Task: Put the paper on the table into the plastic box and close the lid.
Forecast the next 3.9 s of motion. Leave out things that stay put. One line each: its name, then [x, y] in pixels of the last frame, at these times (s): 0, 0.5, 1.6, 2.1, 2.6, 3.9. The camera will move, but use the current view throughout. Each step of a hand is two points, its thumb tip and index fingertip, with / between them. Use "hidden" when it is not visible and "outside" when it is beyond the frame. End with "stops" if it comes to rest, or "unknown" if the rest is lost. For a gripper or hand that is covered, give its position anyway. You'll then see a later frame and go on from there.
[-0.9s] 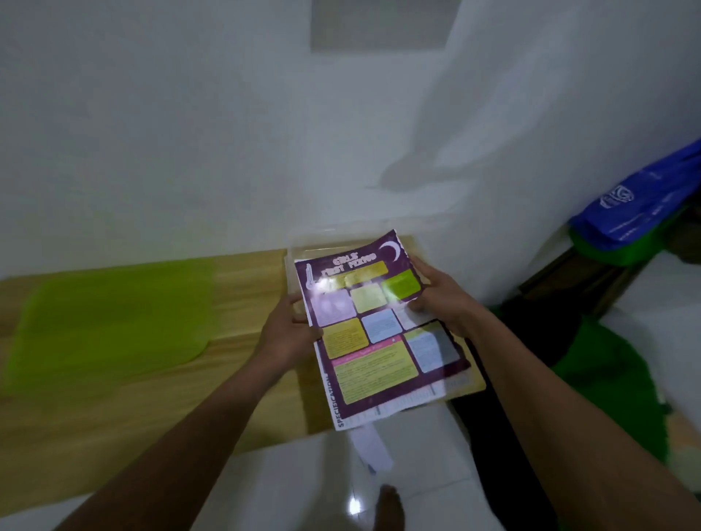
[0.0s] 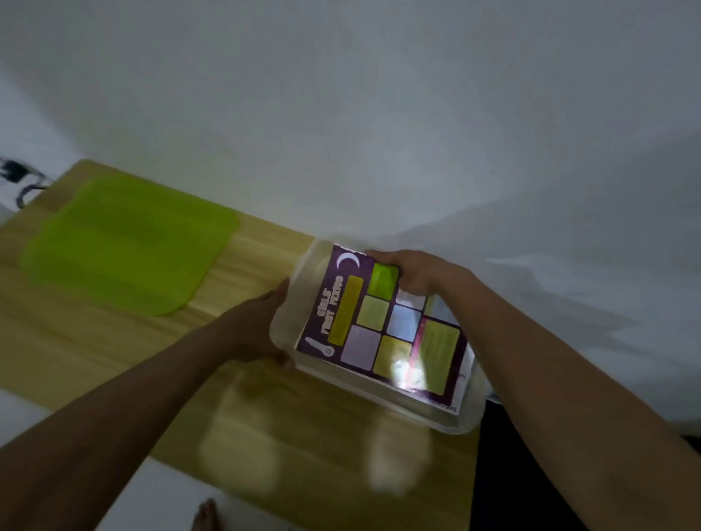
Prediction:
translucent green plastic lid: [131, 243] [131, 243] [139, 250] [133, 249] [242, 273] [391, 322]
left hand: [293, 373]/[297, 273] [300, 372]/[302, 270] [40, 229]/[19, 206] [28, 231]/[35, 204] [123, 255]/[141, 209] [325, 304]/[301, 263]
right hand: [376, 279]/[368, 251] [376, 321]/[376, 305] [171, 263]/[202, 260] [175, 266]/[214, 249] [311, 311]/[334, 272] [467, 337]/[505, 328]

